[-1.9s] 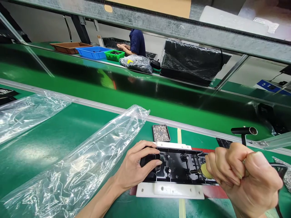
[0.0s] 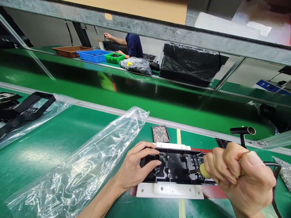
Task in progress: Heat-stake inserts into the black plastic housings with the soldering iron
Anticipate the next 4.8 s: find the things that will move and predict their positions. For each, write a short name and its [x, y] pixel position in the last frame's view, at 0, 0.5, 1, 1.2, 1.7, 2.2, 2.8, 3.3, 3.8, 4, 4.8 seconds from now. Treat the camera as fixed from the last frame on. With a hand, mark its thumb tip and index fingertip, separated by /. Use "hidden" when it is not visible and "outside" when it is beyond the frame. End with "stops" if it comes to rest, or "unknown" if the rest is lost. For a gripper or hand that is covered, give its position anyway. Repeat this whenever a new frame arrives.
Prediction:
yellow-handled soldering iron: [205, 170] [206, 170] [223, 165] [226, 152] [226, 143] [232, 146] [225, 145] [210, 154] [206, 153] [204, 153] [208, 153]
right hand: [246, 147]/[238, 177] [242, 144]/[237, 176] [263, 133]/[261, 163] [269, 120]/[264, 148] [256, 112]/[252, 133] [258, 114]/[255, 140] [254, 113]/[254, 134] [238, 127]/[238, 151] [232, 128]/[233, 152] [230, 127]/[227, 150] [231, 124]/[224, 152]

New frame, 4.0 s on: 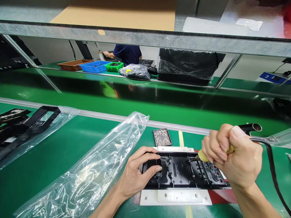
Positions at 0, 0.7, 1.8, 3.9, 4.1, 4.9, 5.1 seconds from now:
yellow-handled soldering iron: [204, 155] [206, 156] hidden hidden hidden [226, 156] [215, 159]

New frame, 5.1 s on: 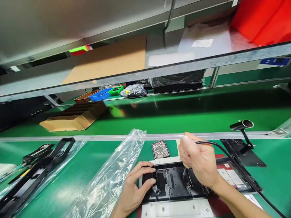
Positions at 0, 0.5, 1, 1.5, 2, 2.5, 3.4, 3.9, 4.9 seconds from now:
left hand: [154, 176]/[155, 172] [154, 177]/[156, 172] [153, 163]/[158, 159] [189, 136]/[198, 129] [219, 141]/[211, 144] [213, 141]/[205, 143] [212, 142]/[203, 145] [209, 141]/[203, 146] [207, 139]/[203, 146]
right hand: [183, 135]/[189, 154] [181, 134]/[190, 154] [181, 134]/[190, 154] [181, 137]/[184, 151] [180, 137]/[189, 157] [179, 137]/[187, 154] [181, 138]/[188, 156] stops

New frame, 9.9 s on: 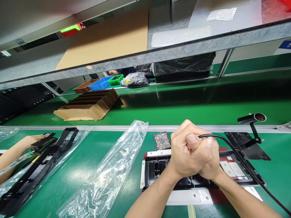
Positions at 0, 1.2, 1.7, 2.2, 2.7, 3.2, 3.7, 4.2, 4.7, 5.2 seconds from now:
right hand: [184, 132]/[194, 152] [183, 133]/[191, 154] [188, 137]/[192, 155] [185, 134]/[190, 154] [185, 134]/[190, 155] [187, 135]/[191, 154] stops

